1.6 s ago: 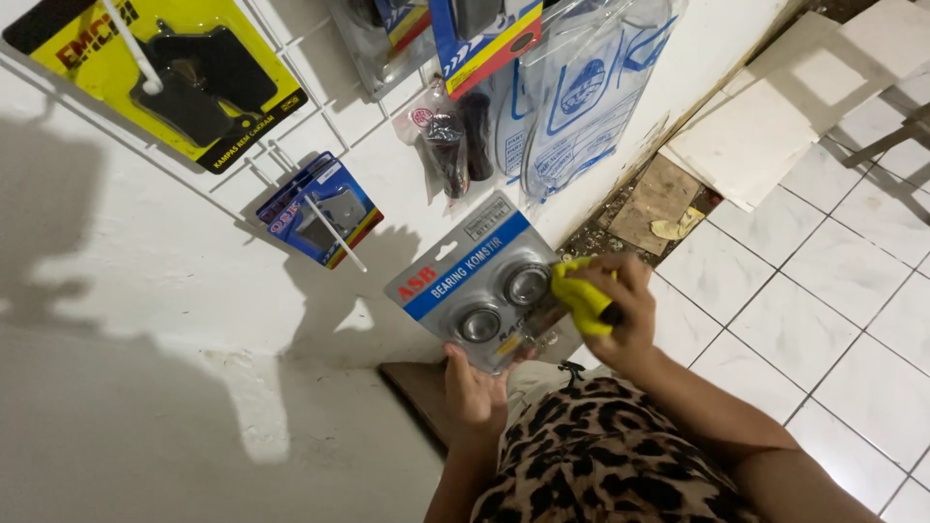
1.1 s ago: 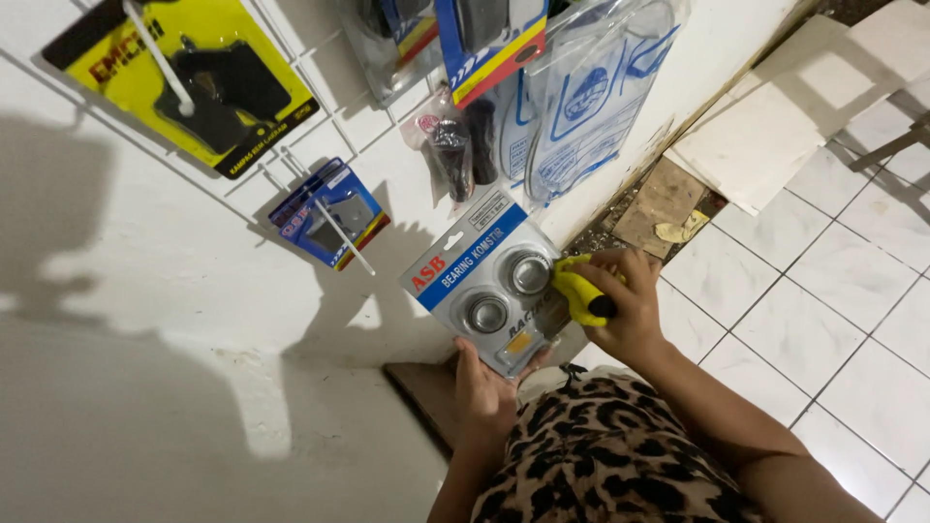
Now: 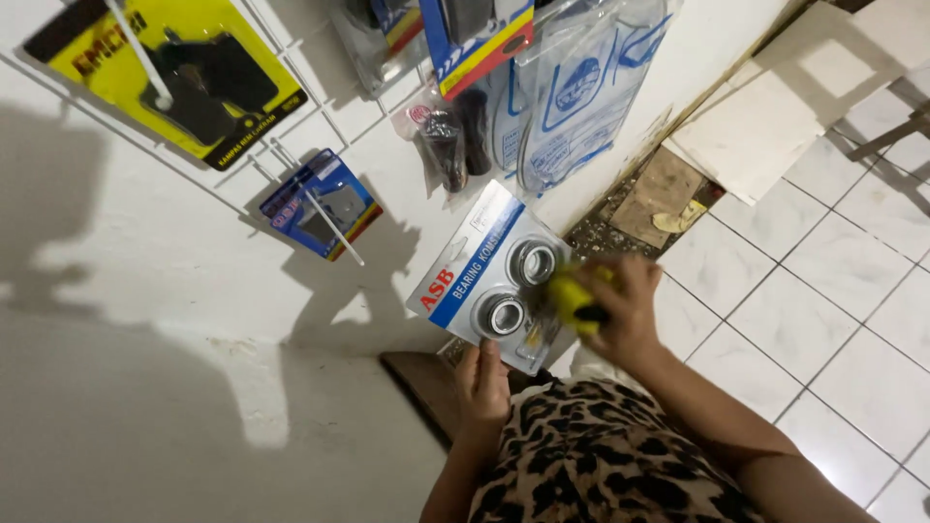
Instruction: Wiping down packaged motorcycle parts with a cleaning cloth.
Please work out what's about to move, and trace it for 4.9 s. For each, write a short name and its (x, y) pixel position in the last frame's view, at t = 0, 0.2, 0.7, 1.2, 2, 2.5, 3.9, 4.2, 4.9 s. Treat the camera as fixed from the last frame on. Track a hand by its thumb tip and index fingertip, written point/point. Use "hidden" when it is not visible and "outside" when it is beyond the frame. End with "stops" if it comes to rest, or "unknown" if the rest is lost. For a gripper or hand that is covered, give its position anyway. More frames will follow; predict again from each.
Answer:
ASB bearing blister pack: (497, 279) (487, 282) (476, 283) (477, 280) (483, 281) (498, 282) (468, 263) (478, 271) (478, 271)
yellow cleaning cloth: (575, 299) (563, 310) (537, 339) (532, 361) (536, 352) (554, 348) (541, 375) (596, 318) (577, 334)
left hand: (490, 349)/(501, 365) (484, 351)/(501, 343) (486, 347)/(507, 362) (490, 358)/(491, 326) (482, 350)/(500, 373) (493, 349)/(508, 373) (455, 339)/(456, 309) (463, 338)/(459, 305) (458, 338)/(467, 319)
right hand: (563, 317)/(560, 274) (542, 315)/(550, 283) (539, 379)/(524, 319) (539, 395)/(521, 336) (541, 389)/(523, 333) (562, 380)/(540, 323) (559, 415)/(529, 363) (592, 360)/(594, 298) (584, 375)/(568, 317)

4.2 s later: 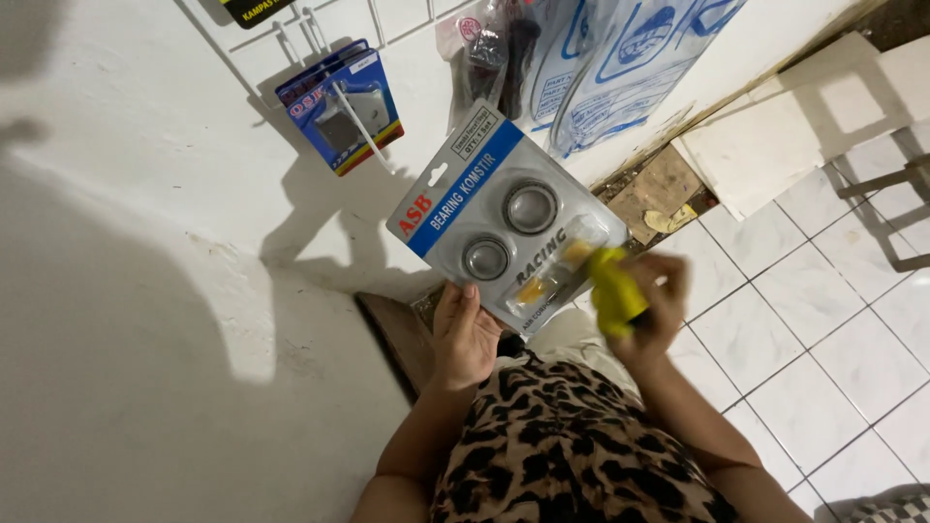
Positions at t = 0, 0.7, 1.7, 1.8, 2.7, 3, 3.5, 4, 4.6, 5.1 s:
ASB bearing blister pack: (503, 222) (505, 222) (500, 221) (506, 220) (506, 237) (516, 239) (513, 241) (518, 233) (534, 241) (561, 272)
yellow cleaning cloth: (615, 292) (595, 304) (598, 289) (632, 259) (643, 254) (597, 297) (612, 268) (596, 274) (611, 286) (629, 267)
left hand: (474, 288)/(476, 254) (470, 287)/(484, 269) (473, 288)/(472, 252) (478, 289)/(477, 252) (479, 304)/(493, 289) (496, 314)/(503, 286) (482, 317)/(480, 282) (505, 311)/(498, 269) (504, 310)/(506, 274) (513, 317)/(508, 282)
right hand: (604, 332)/(614, 272) (595, 345)/(587, 285) (590, 321)/(593, 263) (608, 286)/(626, 234) (628, 243)/(638, 221) (590, 323)/(582, 260) (596, 269)/(609, 237) (579, 286)/(588, 244) (599, 314)/(603, 251) (615, 270)/(626, 232)

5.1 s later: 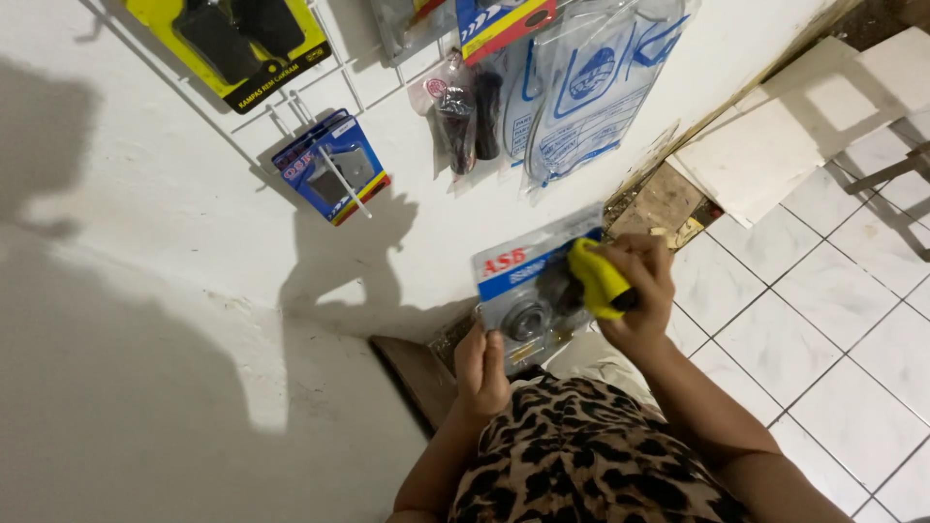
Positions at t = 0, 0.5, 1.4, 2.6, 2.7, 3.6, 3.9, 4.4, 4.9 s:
ASB bearing blister pack: (541, 291) (543, 288) (572, 291) (685, 169) (714, 140) (708, 55) outside outside outside
yellow cleaning cloth: (599, 278) (582, 295) (682, 241) (713, 233) (730, 215) (712, 142) (732, 67) outside outside
left hand: (501, 339)/(491, 305) (534, 345)/(534, 327) (541, 339)/(540, 315) (613, 208)/(617, 162) (620, 147)/(620, 102) outside outside outside outside
right hand: (585, 282)/(592, 246) (563, 299)/(567, 263) (669, 243)/(659, 208) (685, 228)/(670, 179) (703, 207)/(693, 160) (695, 136)/(688, 97) (718, 65)/(702, 34) outside outside

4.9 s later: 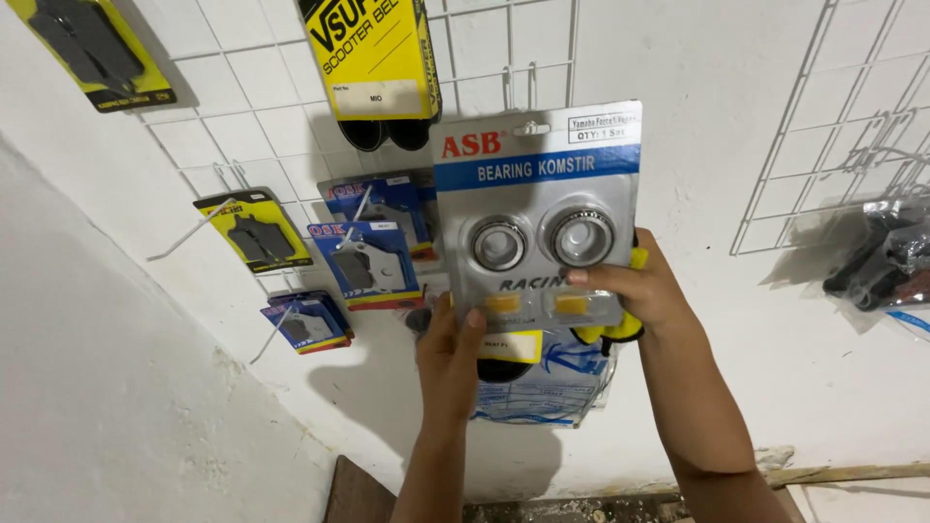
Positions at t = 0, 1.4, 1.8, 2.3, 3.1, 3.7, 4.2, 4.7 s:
ASB bearing blister pack: (538, 218) (503, 163) (503, 163) (503, 163) hidden hidden hidden hidden
yellow cleaning cloth: (616, 323) (652, 394) (502, 439) (441, 455) (448, 460) (393, 461) (407, 439) (413, 446)
VSUPER scooter belt in yellow and black sleeve: (501, 346) (497, 402) (478, 395) (425, 411) (400, 443) outside (302, 507) outside
left hand: (478, 316)/(484, 298) (498, 454)/(432, 409) (467, 463)/(460, 416) (420, 470)/(434, 437) (368, 451)/(413, 447) outside/(407, 515) outside/(374, 486) outside/(370, 507)
right hand: (568, 286)/(569, 247) (649, 392)/(696, 371) (461, 487)/(488, 436) (429, 488)/(422, 453) (420, 487)/(441, 444) (364, 511)/(372, 479) (368, 472)/(376, 440) (374, 482)/(381, 455)

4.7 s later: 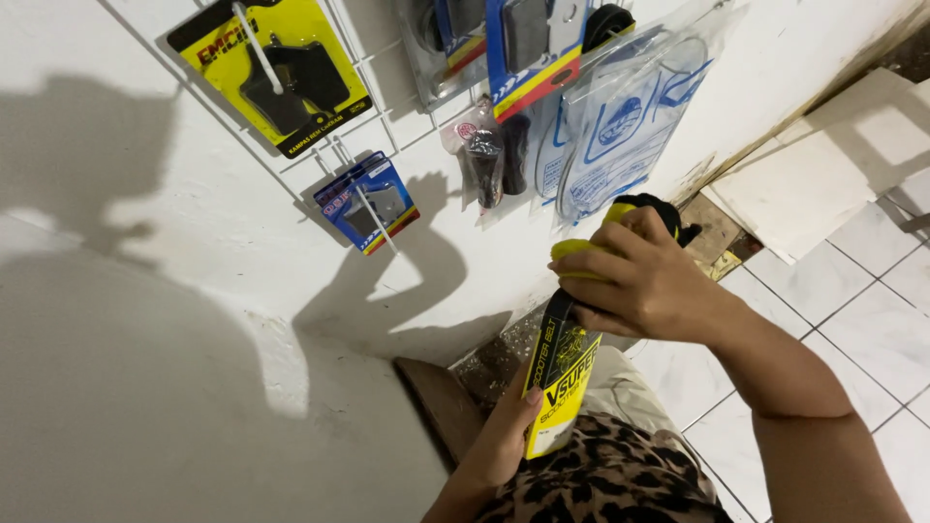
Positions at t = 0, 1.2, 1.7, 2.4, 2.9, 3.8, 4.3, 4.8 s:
yellow cleaning cloth: (599, 247) (515, 342) (523, 335) (528, 339) (539, 318) (555, 308) (563, 311) (571, 308)
VSUPER scooter belt in yellow and black sleeve: (561, 375) (506, 354) (532, 377) (529, 374) (535, 367) (538, 354) (548, 352) (557, 323)
left hand: (544, 391)/(565, 338) (490, 390)/(521, 359) (511, 386)/(528, 365) (499, 385)/(519, 362) (497, 375)/(511, 333) (508, 361)/(534, 348) (513, 357)/(543, 339) (518, 338)/(549, 327)
right hand: (572, 306)/(565, 278) (507, 396)/(505, 326) (534, 393)/(514, 327) (543, 392)/(505, 344) (547, 372)/(517, 313) (548, 353)/(537, 299) (554, 351)/(548, 308) (563, 351)/(550, 313)

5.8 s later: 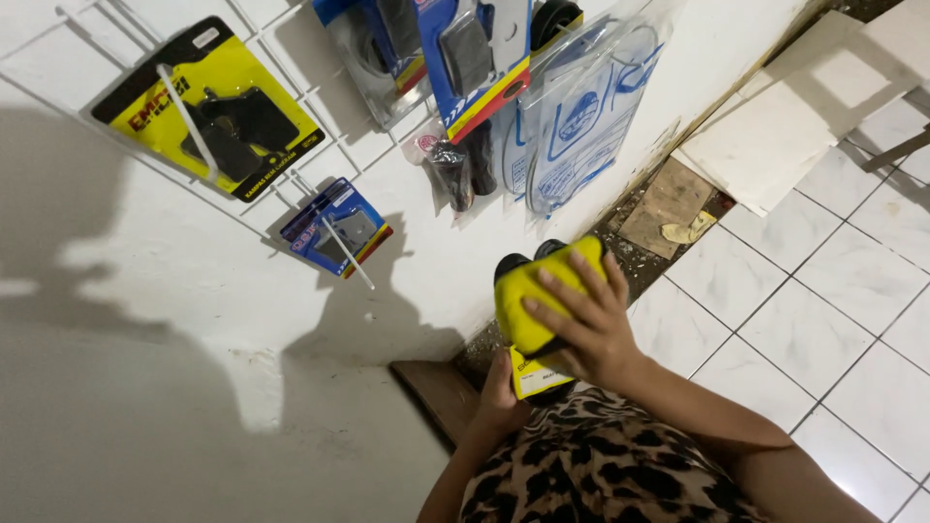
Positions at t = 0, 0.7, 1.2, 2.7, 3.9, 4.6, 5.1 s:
yellow cleaning cloth: (542, 298) (529, 345) (544, 338) (554, 313) (542, 351) (540, 307) (520, 321)
VSUPER scooter belt in yellow and black sleeve: (535, 346) (520, 306) (533, 321) (538, 353) (532, 304) (531, 350) (514, 333)
left hand: (523, 372)/(526, 346) (491, 361)/(526, 336) (497, 365)/(523, 345) (500, 361)/(536, 341) (502, 350)/(538, 329) (492, 354)/(527, 337) (474, 352)/(507, 329)
right hand: (548, 359)/(519, 309) (553, 401)/(507, 360) (556, 392)/(520, 349) (562, 373)/(524, 317) (553, 379)/(522, 351) (537, 344)/(517, 310) (528, 375)/(493, 327)

